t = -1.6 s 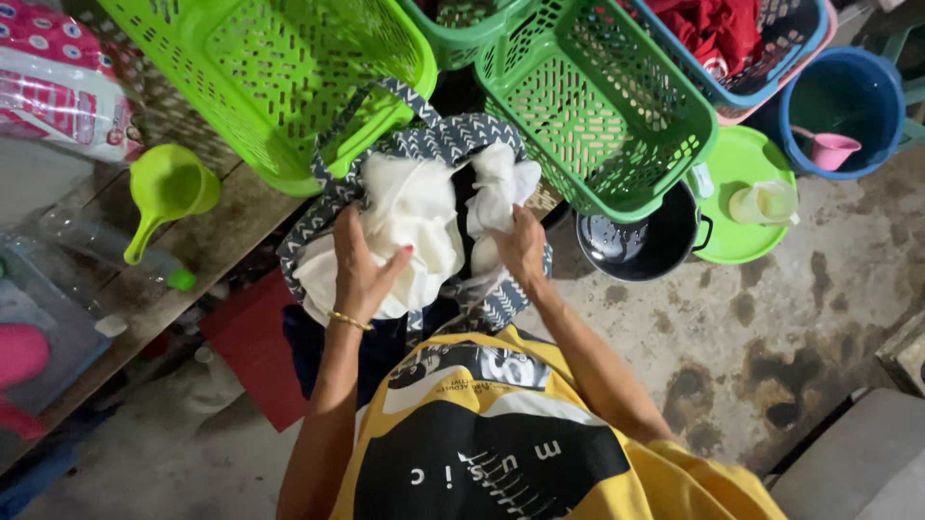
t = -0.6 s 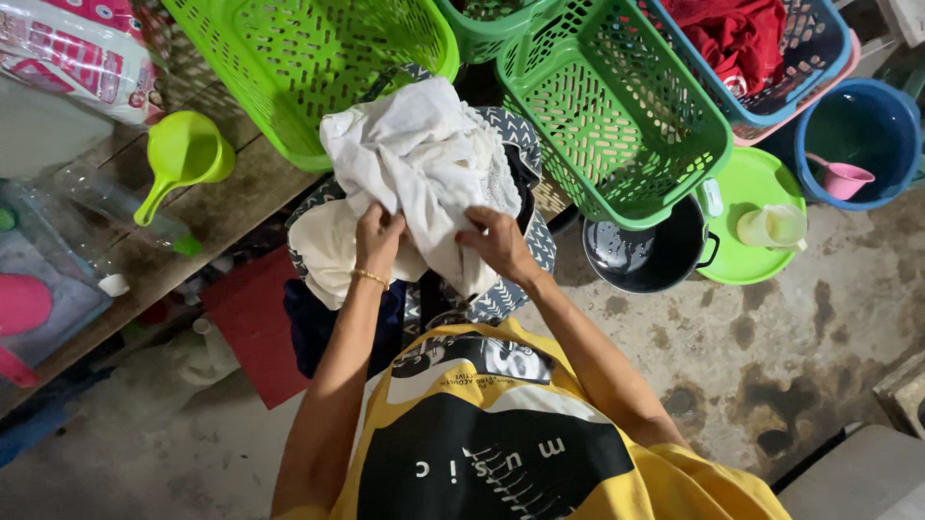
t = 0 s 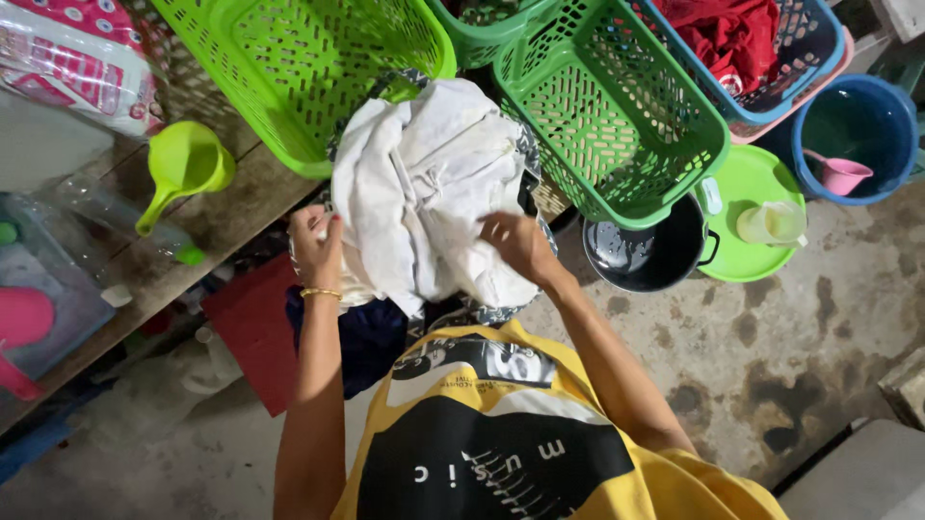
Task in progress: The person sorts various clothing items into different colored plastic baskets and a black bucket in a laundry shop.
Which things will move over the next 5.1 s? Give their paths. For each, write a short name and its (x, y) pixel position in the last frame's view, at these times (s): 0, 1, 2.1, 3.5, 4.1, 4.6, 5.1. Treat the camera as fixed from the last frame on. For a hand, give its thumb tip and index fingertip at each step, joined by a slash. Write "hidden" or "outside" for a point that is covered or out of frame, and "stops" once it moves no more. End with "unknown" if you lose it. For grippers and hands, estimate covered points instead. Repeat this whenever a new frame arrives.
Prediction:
white lace-trimmed garment: (431, 195) (435, 181) (430, 202) (454, 129) (478, 168) (456, 179) (453, 189)
left hand: (343, 212)/(324, 205) (426, 208)/(419, 177) (364, 208)/(356, 188) (457, 143)/(441, 126) (404, 158)/(397, 118) (368, 252)/(384, 233) (400, 211)/(367, 191)
right hand: (482, 237)/(484, 219) (475, 177)/(480, 165) (532, 196)/(534, 179) (479, 189)/(476, 168) (527, 192)/(516, 178) (490, 267)/(485, 266) (442, 255)/(427, 260)

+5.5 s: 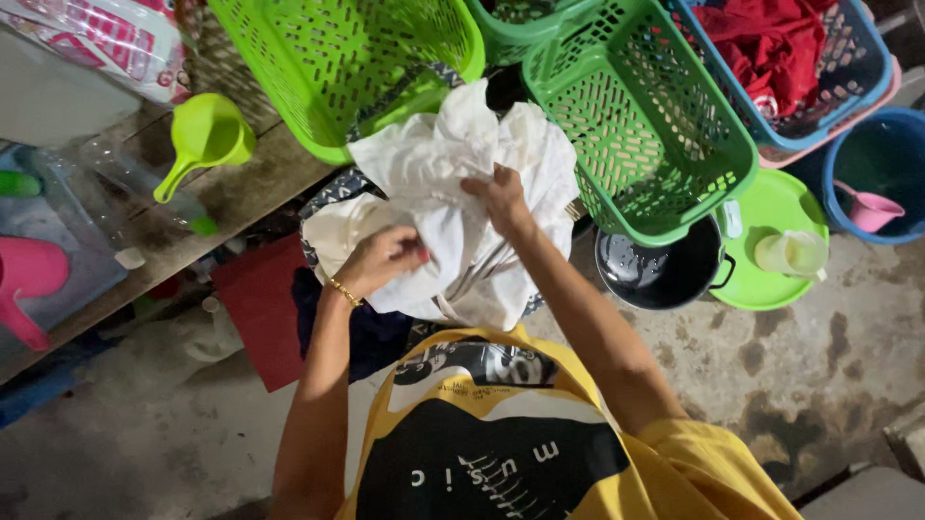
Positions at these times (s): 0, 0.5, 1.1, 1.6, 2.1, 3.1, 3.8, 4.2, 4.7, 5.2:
white lace-trimmed garment: (465, 202) (477, 210) (450, 212) (444, 202) (438, 198) (449, 200) (447, 183) (446, 195) (447, 189) (439, 185)
left hand: (420, 251)/(414, 243) (445, 198)/(447, 192) (341, 205)/(336, 198) (458, 207)/(435, 178) (343, 173)/(368, 148) (355, 168)/(368, 155) (443, 205)/(446, 212) (389, 154)/(377, 127) (434, 206)/(430, 194) (465, 203)/(453, 197)
right hand: (462, 178)/(463, 161) (467, 194)/(467, 179) (496, 224)/(493, 215) (472, 163)/(466, 142) (511, 191)/(512, 180) (539, 107)/(541, 100) (457, 258)/(448, 242) (477, 250)/(485, 210) (499, 197)/(500, 204) (484, 186)/(475, 173)

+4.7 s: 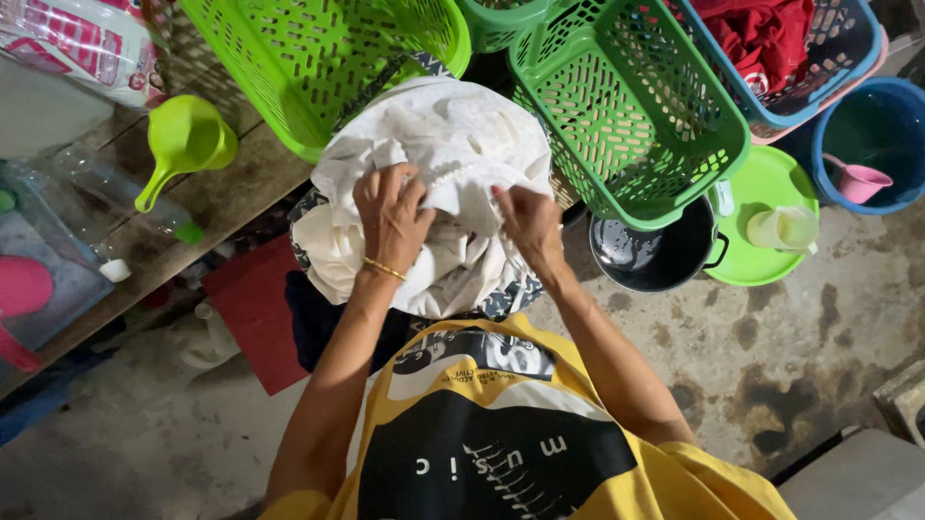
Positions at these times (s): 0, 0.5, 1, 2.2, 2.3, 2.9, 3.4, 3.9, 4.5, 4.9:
white lace-trimmed garment: (441, 188) (433, 184) (441, 184) (450, 187) (451, 188) (438, 182) (448, 187) (435, 186) (441, 193) (441, 159)
left hand: (429, 206)/(425, 193) (461, 201)/(448, 195) (417, 155)/(422, 170) (389, 159)/(424, 161) (393, 162)/(424, 162) (433, 230)/(377, 172) (379, 171)/(375, 177) (365, 172)/(314, 124) (378, 208)/(376, 186) (360, 169)/(330, 136)
right hand: (495, 193)/(496, 200) (479, 183)/(469, 171) (509, 167)/(517, 132) (547, 163)/(535, 162) (547, 167)/(534, 166) (478, 229)/(487, 188) (481, 218)/(511, 160) (474, 247)/(483, 194) (517, 218)/(499, 204) (490, 199)/(500, 151)

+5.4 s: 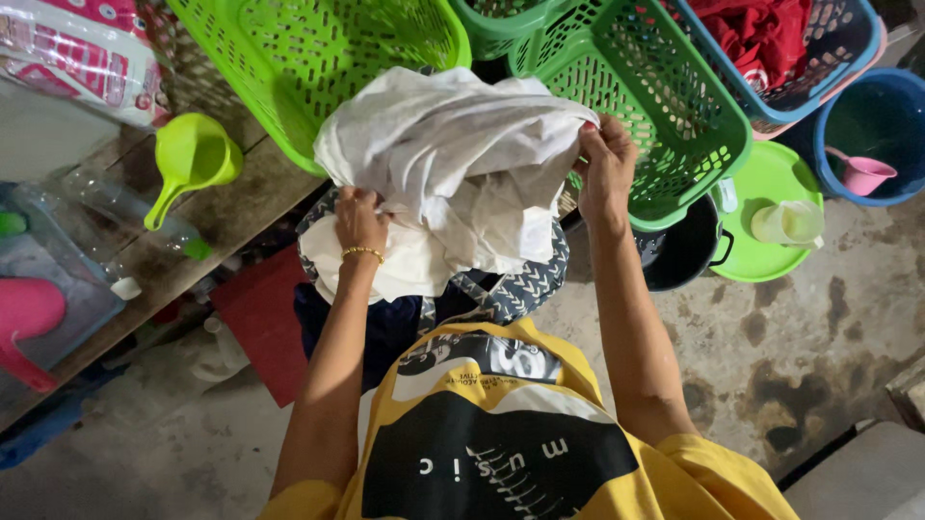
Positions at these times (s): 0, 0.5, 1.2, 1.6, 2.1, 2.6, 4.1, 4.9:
white lace-trimmed garment: (455, 159) (463, 159) (463, 161) (467, 160) (470, 165) (456, 176) (463, 179) (480, 184)
left hand: (386, 217)/(373, 198) (361, 150)/(347, 174) (345, 105)/(328, 139) (373, 98)/(353, 84) (438, 219)/(459, 214) (393, 272)/(391, 259) (447, 220)/(411, 172) (456, 193)/(425, 175)
right hand: (578, 134)/(574, 120) (462, 203)/(474, 172) (532, 190)/(547, 146) (551, 170)/(549, 158) (620, 123)/(647, 98) (533, 150)/(532, 156) (511, 149)/(505, 145) (475, 279)/(465, 268)

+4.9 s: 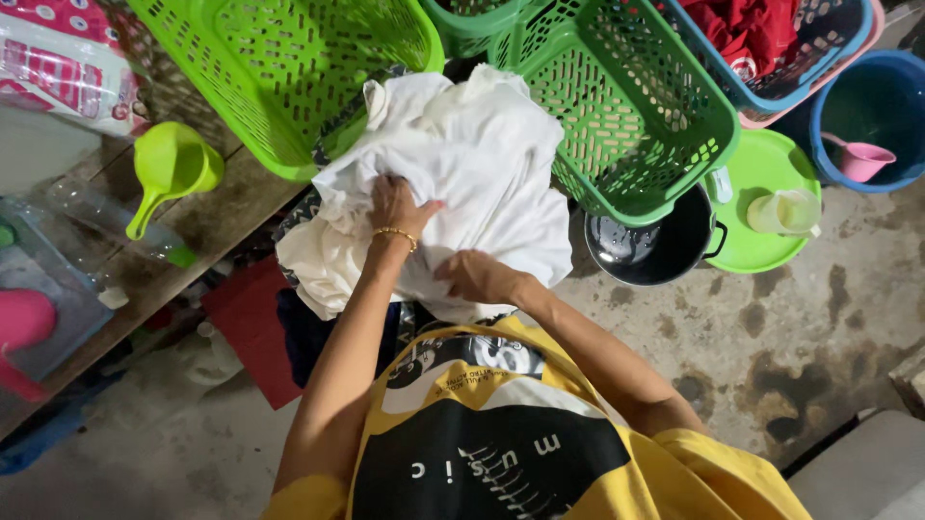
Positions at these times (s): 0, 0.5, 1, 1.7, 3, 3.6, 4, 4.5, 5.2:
white lace-trimmed garment: (455, 191) (405, 178) (421, 190) (415, 195) (405, 199) (407, 196) (393, 197) (364, 171) (400, 195)
left hand: (432, 201)/(401, 183) (202, 143)/(218, 127) (410, 202)/(408, 188) (418, 199)/(414, 214) (393, 226)/(397, 207) (399, 261)/(400, 249) (235, 157)/(251, 144) (159, 175)/(189, 150) (429, 279)/(441, 262)
right hand: (454, 286)/(443, 275) (496, 198)/(493, 190) (429, 248)/(426, 231) (482, 212)/(467, 190) (502, 142)/(500, 139) (462, 191)/(463, 186) (466, 179)/(460, 148) (453, 158)/(460, 104) (465, 215)/(455, 200)

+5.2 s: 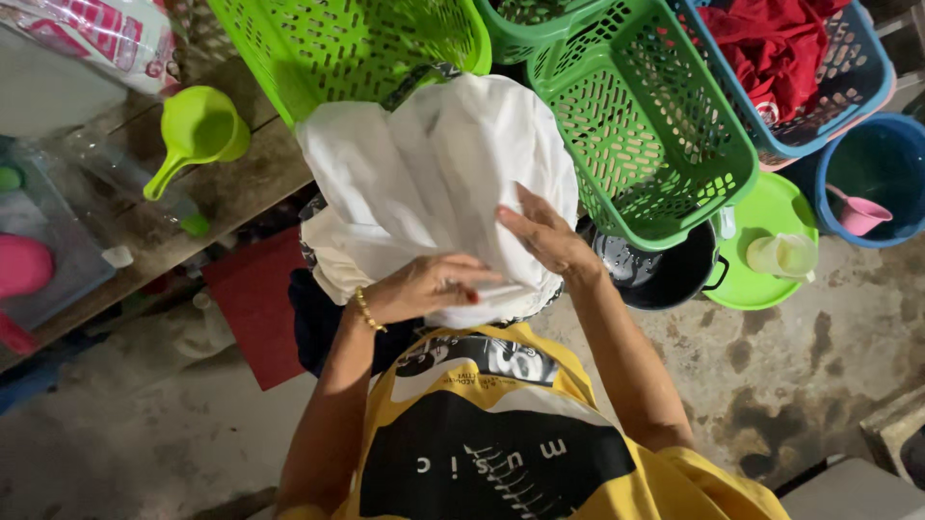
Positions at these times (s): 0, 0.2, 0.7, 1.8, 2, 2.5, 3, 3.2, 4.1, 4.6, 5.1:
white lace-trimmed garment: (441, 191) (443, 201) (451, 206) (436, 202) (411, 206) (418, 207) (422, 213) (426, 210) (415, 210) (428, 210) (426, 210)
left hand: (459, 277)/(473, 262) (435, 211)/(414, 185) (394, 229)/(409, 189) (313, 151)/(334, 139) (258, 158)/(251, 147) (429, 212)/(427, 211) (460, 207)/(438, 209) (440, 183)/(440, 192) (394, 191)/(364, 157) (395, 179)/(413, 164) (334, 155)/(347, 140)
right hand: (504, 219)/(491, 203) (510, 252)/(509, 243) (497, 215)/(509, 192) (475, 204)/(473, 181) (477, 208)/(474, 197) (515, 260)/(510, 245) (475, 205)/(477, 198) (484, 194)/(477, 192) (503, 157)/(482, 150) (533, 161)/(536, 153) (477, 231)/(468, 210)

